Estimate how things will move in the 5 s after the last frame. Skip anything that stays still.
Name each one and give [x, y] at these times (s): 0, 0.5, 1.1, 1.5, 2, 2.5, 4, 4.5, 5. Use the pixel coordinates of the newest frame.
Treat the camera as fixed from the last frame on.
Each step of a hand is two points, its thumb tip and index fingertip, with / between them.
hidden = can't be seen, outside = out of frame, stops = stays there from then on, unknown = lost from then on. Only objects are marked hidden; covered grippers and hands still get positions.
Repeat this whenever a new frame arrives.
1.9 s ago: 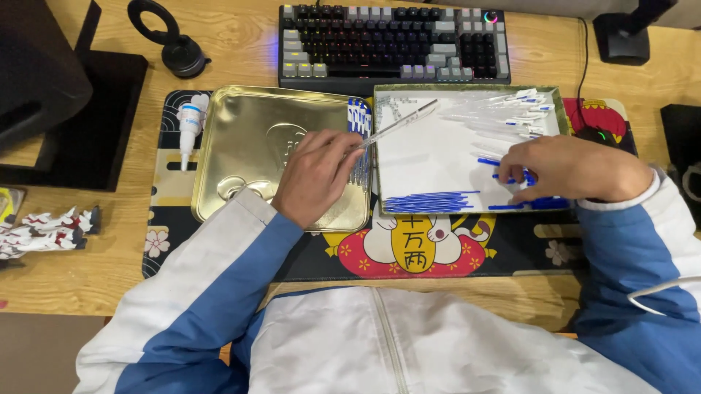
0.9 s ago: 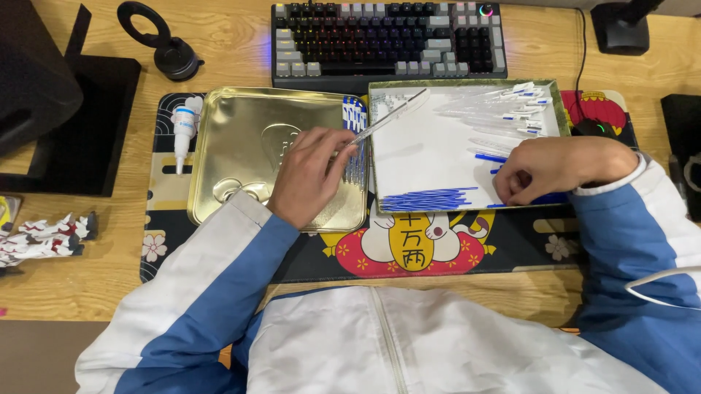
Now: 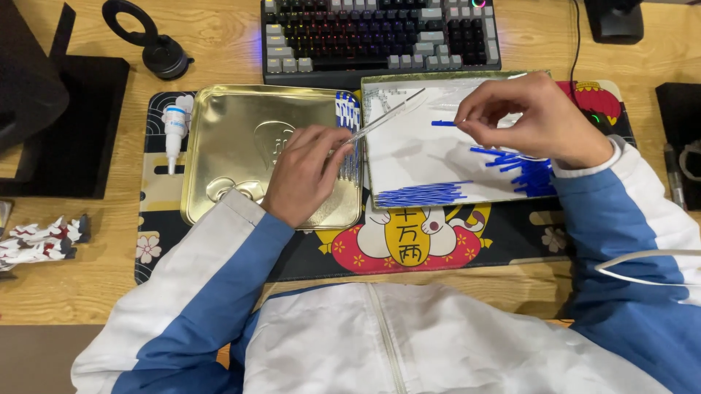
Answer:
clear pen barrel with white clip: [381, 119] [381, 116] [382, 119] [383, 119] [384, 120] [384, 124] [392, 137] stops
short blue pen plunger: [450, 124] [489, 166] [519, 187] hidden hidden hidden hidden hidden hidden
thin blue ink refill: hidden hidden hidden hidden hidden [440, 180] [510, 95] [393, 138] [390, 140]
left hand: [348, 149]/[348, 137] [349, 150]/[348, 140] [349, 151]/[348, 141] [350, 155]/[352, 141] [349, 154]/[353, 140] [349, 154]/[353, 140] [355, 160]/[365, 147] stops
right hand: [464, 128]/[458, 124] [498, 167]/[484, 166] [513, 182]/[527, 193] [437, 166]/[438, 156] [415, 196]/[411, 191] [423, 187]/[420, 181] [460, 109]/[445, 118] [403, 146]/[380, 110] [389, 155]/[371, 130]

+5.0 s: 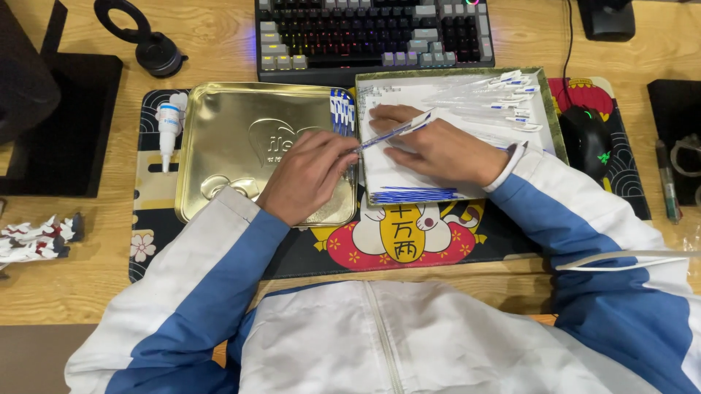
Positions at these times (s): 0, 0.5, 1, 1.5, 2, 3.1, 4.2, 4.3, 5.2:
clear pen barrel with white clip: [388, 135] [388, 136] [375, 113] [361, 104] [371, 112] [378, 122] [384, 129] [383, 130] [386, 141]
thin blue ink refill: [386, 136] [386, 137] [373, 115] [358, 108] [369, 115] [374, 125] [381, 131] [380, 132] [382, 143]
short blue pen plunger: hidden hidden hidden hidden [499, 160] [470, 127] [454, 92] [452, 94] [439, 114]
left hand: [351, 158]/[363, 143] [350, 158]/[362, 143] [345, 151]/[354, 141] [340, 147]/[351, 138] [346, 152]/[349, 143] [347, 153]/[352, 144] [346, 156]/[355, 146] [347, 158]/[354, 145] [349, 162]/[364, 150]
right hand: [385, 151]/[366, 126] [386, 147]/[382, 141] [392, 144]/[383, 140] [392, 131]/[384, 125] [480, 180]/[469, 174] [451, 135]/[451, 118] [436, 100]/[433, 103] [434, 104]/[434, 105] [423, 127]/[403, 121]

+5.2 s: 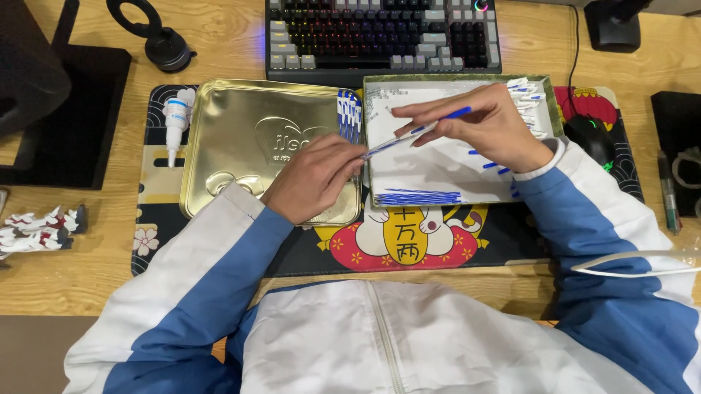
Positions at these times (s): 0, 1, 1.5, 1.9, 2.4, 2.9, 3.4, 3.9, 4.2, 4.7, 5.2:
clear pen barrel with white clip: [394, 142] [392, 152] [394, 144] [337, 106] [342, 133] [336, 125] [318, 132] [335, 134] stops
thin blue ink refill: [390, 144] [388, 153] [389, 147] [336, 110] hidden hidden hidden hidden hidden hidden hidden
short blue pen plunger: [449, 117] [425, 142] [433, 124] [349, 61] [342, 102] [341, 88] [322, 96] [332, 98] stops
left hand: [356, 162]/[371, 151] [357, 162]/[372, 153] [360, 163]/[375, 141] [332, 141]/[334, 110] [347, 165]/[344, 132] [332, 153]/[332, 120] [326, 167]/[316, 125] [338, 156]/[329, 125] [339, 154]/[331, 120] [339, 147]/[332, 116] [337, 148]/[331, 115]
right hand: [433, 130]/[413, 124] [437, 142]/[397, 143] [407, 141]/[396, 136] [417, 112]/[397, 108] [423, 111]/[409, 107] [425, 116]/[413, 110] [426, 124]/[414, 110] [432, 118]/[427, 106] [462, 120]/[461, 105] [458, 123]/[463, 111] [460, 108]/[472, 99]

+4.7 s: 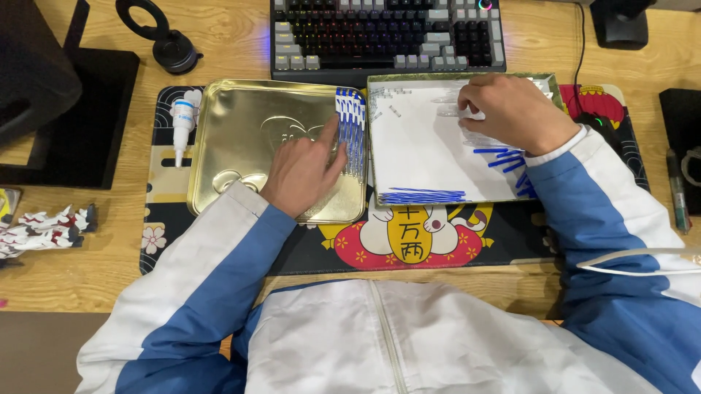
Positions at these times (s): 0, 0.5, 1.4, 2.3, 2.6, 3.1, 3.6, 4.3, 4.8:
clear pen barrel with white clip: [482, 114] [482, 107] [371, 103] [371, 102] [373, 102] [377, 107] [379, 108] [385, 121] [383, 122]
left hand: [343, 146]/[336, 116] [341, 147]/[335, 115] [340, 136]/[348, 123] [343, 136]/[348, 123] [344, 136]/[349, 121] [347, 138]/[352, 125] [347, 140]/[349, 126] [353, 143]/[355, 130] [350, 143]/[359, 130]
right hand: [462, 121]/[467, 110] [464, 107]/[476, 97] [486, 80]/[438, 88] [411, 130]/[401, 120] [413, 129]/[410, 125] [410, 141]/[419, 139] [440, 81]/[440, 75] [432, 98]/[427, 96] [411, 174]/[405, 161]

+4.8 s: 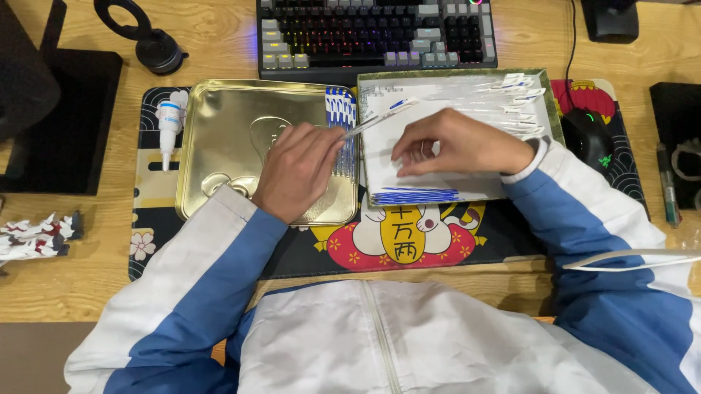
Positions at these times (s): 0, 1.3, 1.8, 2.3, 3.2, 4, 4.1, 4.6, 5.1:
clear pen barrel with white clip: [372, 123] [365, 137] [371, 134] [372, 136] [377, 146] [383, 153] [383, 153] [380, 149] [378, 141]
thin blue ink refill: hidden [409, 145] [474, 96] [483, 89] [375, 146] [380, 154] [380, 154] [376, 150] [374, 143]
short blue pen plunger: hidden hidden hidden hidden hidden [521, 157] [496, 147] [447, 115] [447, 116]
left hand: [339, 145]/[348, 131] [335, 158]/[343, 145] [336, 157]/[343, 146] [336, 157]/[344, 146] [343, 163]/[347, 151] [349, 169]/[355, 155] [348, 168]/[354, 155] [342, 165]/[347, 154] [336, 160]/[342, 147]
right hand: [402, 175]/[396, 162] [412, 148]/[399, 150] [447, 104]/[426, 104] [455, 102]/[433, 105] [520, 181]/[512, 168] [507, 168]/[501, 154] [480, 156]/[478, 147] [429, 121]/[427, 116] [428, 126]/[427, 118]

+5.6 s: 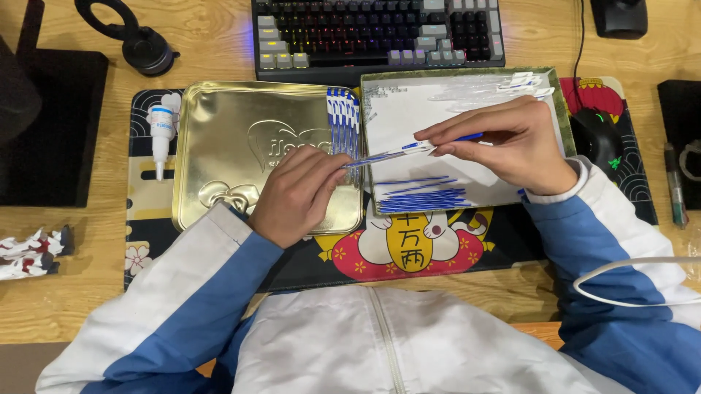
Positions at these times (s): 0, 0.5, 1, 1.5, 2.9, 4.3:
clear pen barrel with white clip: [386, 156] [393, 170] [386, 158] [376, 162] [285, 123] [327, 133]
thin blue ink refill: [381, 158] [389, 171] [381, 159] [372, 163] hidden hidden
short blue pen plunger: [457, 139] [458, 159] [443, 137] [438, 161] [290, 94] [326, 98]
left hand: [343, 174]/[350, 159] [346, 179]/[363, 169] [342, 177]/[356, 159] [331, 165]/[347, 152] [289, 146]/[291, 120] [324, 159]/[329, 127]
right hand: [436, 154]/[432, 144] [444, 178]/[430, 169] [430, 144]/[413, 138] [449, 201]/[398, 157] [421, 131]/[395, 115] [509, 149]/[507, 139]

